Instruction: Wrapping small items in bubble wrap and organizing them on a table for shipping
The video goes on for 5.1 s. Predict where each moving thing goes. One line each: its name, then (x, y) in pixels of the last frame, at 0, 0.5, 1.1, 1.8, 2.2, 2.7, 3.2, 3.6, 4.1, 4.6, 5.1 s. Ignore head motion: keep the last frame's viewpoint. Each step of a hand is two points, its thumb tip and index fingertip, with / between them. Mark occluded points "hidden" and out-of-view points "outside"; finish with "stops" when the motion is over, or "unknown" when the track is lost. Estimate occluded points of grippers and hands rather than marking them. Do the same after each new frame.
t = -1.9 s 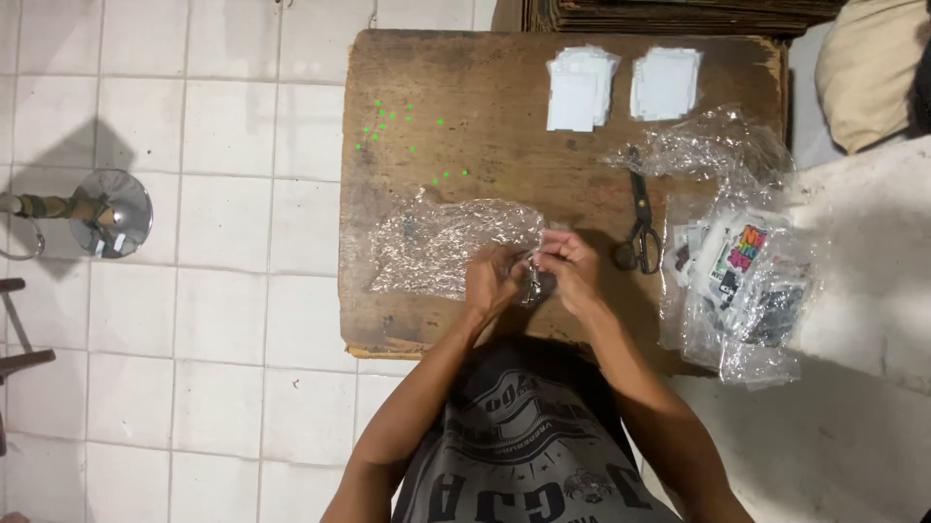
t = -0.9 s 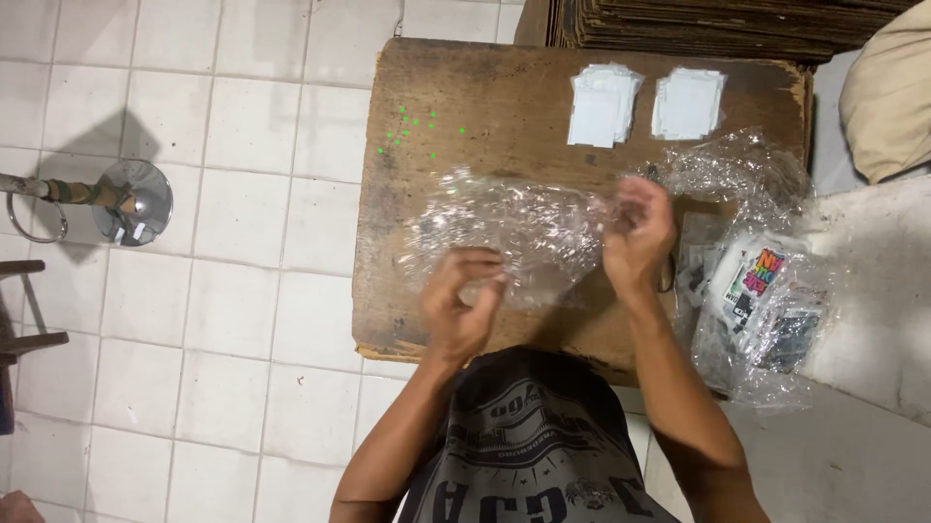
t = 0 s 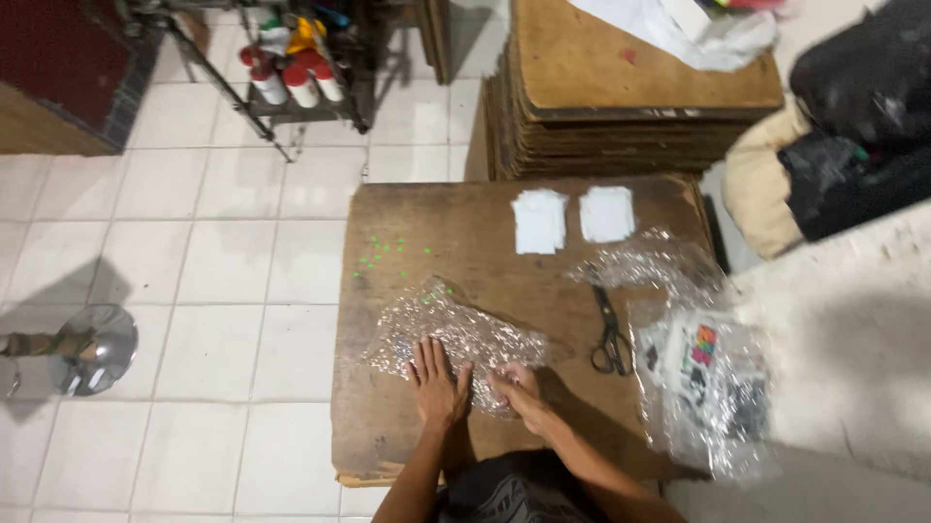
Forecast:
left hand: (472, 361)/(436, 339) (471, 363)/(435, 340) (465, 362)/(431, 339) (469, 364)/(437, 336) (473, 367)/(438, 340) (468, 354)/(447, 332) (499, 342)/(459, 297) (500, 343)/(463, 298) (500, 343)/(462, 297) (499, 345)/(462, 297) (487, 335)/(458, 286)
right hand: (493, 373)/(501, 369) (520, 413)/(519, 407) (506, 382)/(529, 364) (549, 380)/(553, 371) (532, 356)/(540, 355) (550, 364)/(558, 346) (563, 387)/(561, 357) (546, 347)/(546, 345) (562, 347)/(562, 346) (509, 389)/(519, 376) (531, 374)/(536, 372)

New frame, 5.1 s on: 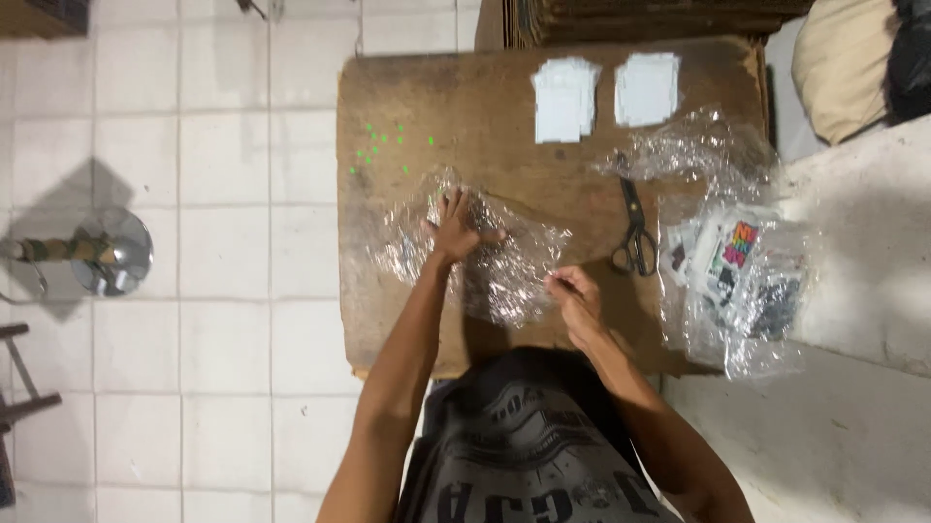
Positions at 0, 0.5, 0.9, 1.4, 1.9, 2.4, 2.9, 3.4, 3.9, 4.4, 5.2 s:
clear crinkled plastic bag: (473, 254) (481, 243) (477, 240) (492, 220) (494, 231) (498, 228) (497, 228) (444, 227) (447, 240) (447, 259) (462, 255)
left hand: (500, 234)/(468, 180) (544, 203)/(541, 199) (519, 174)/(522, 174) (479, 251)/(432, 231) (484, 268)/(427, 243) (486, 267)/(428, 242) (481, 264)/(426, 241) (426, 231)/(403, 202) (429, 285)/(421, 273) (421, 243)/(384, 228) (420, 243)/(379, 234)
right hand: (546, 275)/(551, 272) (544, 283)/(558, 246) (561, 296)/(563, 269) (557, 275)/(558, 267) (587, 250)/(590, 243) (586, 202)/(592, 196) (592, 194)/(592, 188) (451, 322)/(452, 312) (454, 287)/(451, 251) (479, 263)/(477, 239) (539, 104)/(566, 100)

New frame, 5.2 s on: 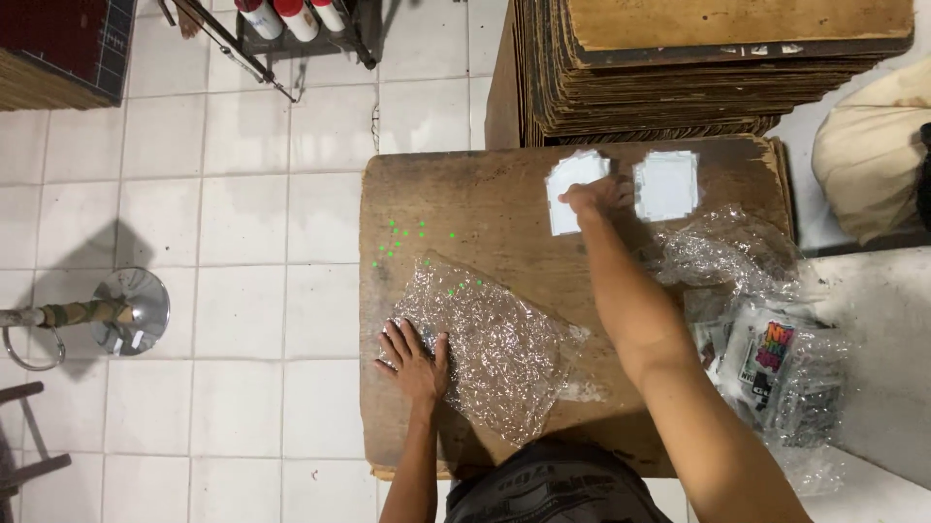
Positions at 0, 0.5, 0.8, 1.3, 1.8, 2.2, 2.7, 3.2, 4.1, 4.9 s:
clear crinkled plastic bag: (487, 346) (486, 346) (486, 343) (474, 338) (486, 339) (509, 336) (502, 311) (499, 320) (486, 346) (455, 361)
stack of white-backed stickers: (576, 192) (571, 192) (565, 193) (622, 252) (608, 405) (562, 361) (544, 332) (502, 275) (467, 302) (449, 255)
left hand: (445, 334)/(403, 322) (445, 334)/(403, 321) (446, 333)/(404, 321) (542, 377)/(525, 355) (543, 374)/(542, 371) (568, 398)/(567, 395) (497, 379)/(454, 367) (521, 367)/(520, 366) (464, 404)/(440, 384) (386, 412)/(384, 402)
right hand: (563, 194)/(590, 190) (561, 199)/(585, 191) (555, 203)/(598, 173) (608, 255)/(621, 229) (606, 411)/(618, 386) (556, 374)/(567, 360) (530, 337)/(539, 333) (517, 330)/(517, 305) (576, 352)/(580, 307) (601, 362)/(593, 346)

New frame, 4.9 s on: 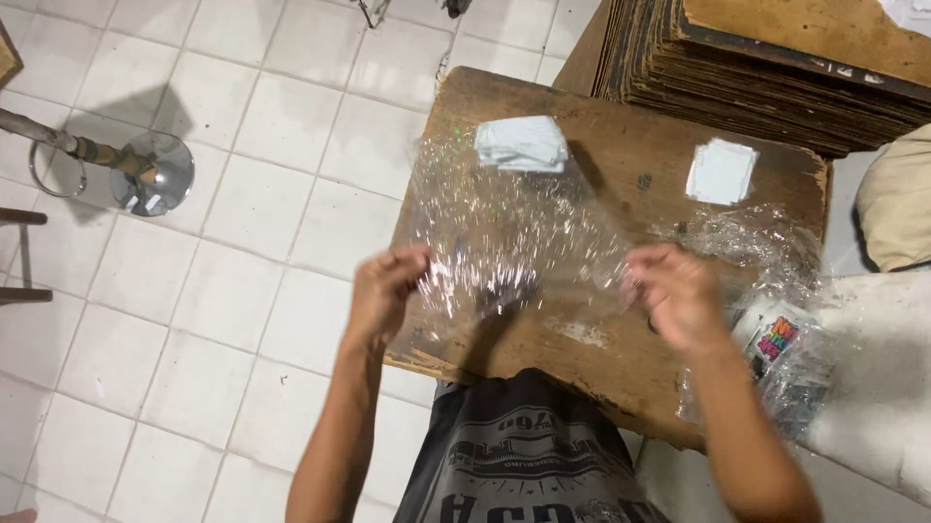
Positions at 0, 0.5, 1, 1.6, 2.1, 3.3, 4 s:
clear crinkled plastic bag: (509, 225) (497, 268) (494, 251) (491, 235) (481, 201) (507, 229) (507, 227)
stack of white-backed stickers: (521, 145) (511, 209) (513, 213) (507, 211) (508, 218) (530, 225) (530, 227)
left hand: (428, 259)/(426, 253) (432, 299)/(440, 265) (436, 262)/(446, 255) (433, 247)/(432, 223) (427, 225)/(419, 222) (456, 267)/(453, 273) (514, 241)/(505, 214)
right hand: (636, 271)/(632, 255) (590, 284)/(574, 256) (559, 227)/(548, 224) (548, 224)/(538, 217) (532, 200)/(554, 182) (561, 238)/(562, 245) (554, 227)/(557, 195)

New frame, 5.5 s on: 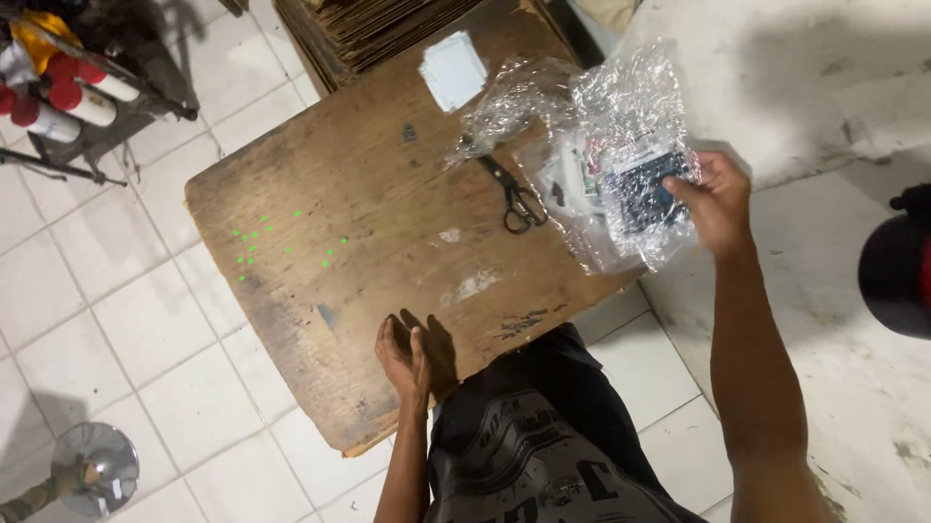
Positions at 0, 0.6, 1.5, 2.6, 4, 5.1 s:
clear crinkled plastic bag: (521, 99) (521, 99) (396, 229) (372, 269) (411, 259) (410, 255)
left hand: (417, 329)/(391, 319) (432, 331)/(402, 323) (333, 252)/(342, 241) (350, 310)/(300, 330) (410, 253)/(356, 228) (410, 249)/(349, 227)
right hand: (653, 179)/(679, 156) (557, 172)/(556, 140) (420, 239)/(426, 215) (437, 243)/(440, 233) (450, 283)/(447, 267) (417, 226)/(441, 181)

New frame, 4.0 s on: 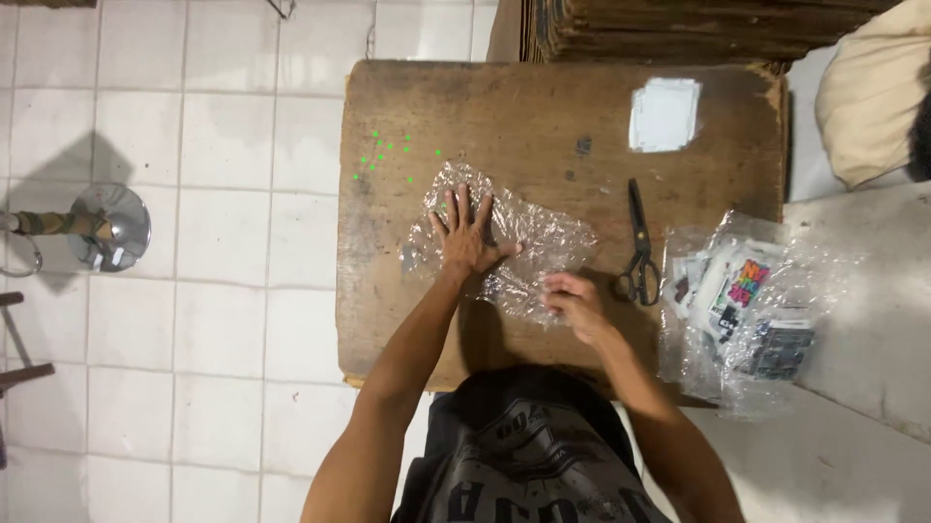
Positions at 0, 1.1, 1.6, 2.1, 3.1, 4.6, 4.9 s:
stack of white-backed stickers: (663, 115) (663, 115) (663, 115) (663, 115) (663, 115) (644, 123) (640, 120)
left hand: (522, 251)/(488, 195) (523, 246)/(481, 189) (522, 242)/(479, 186) (508, 283)/(459, 240) (499, 224)/(466, 194) (486, 201)/(451, 163) (486, 199)/(449, 163)
right hand: (538, 299)/(542, 282) (550, 235)/(592, 205) (531, 300)/(541, 274) (546, 309)/(546, 294) (532, 242)/(548, 216) (623, 129)/(688, 116) (622, 124)/(680, 112)

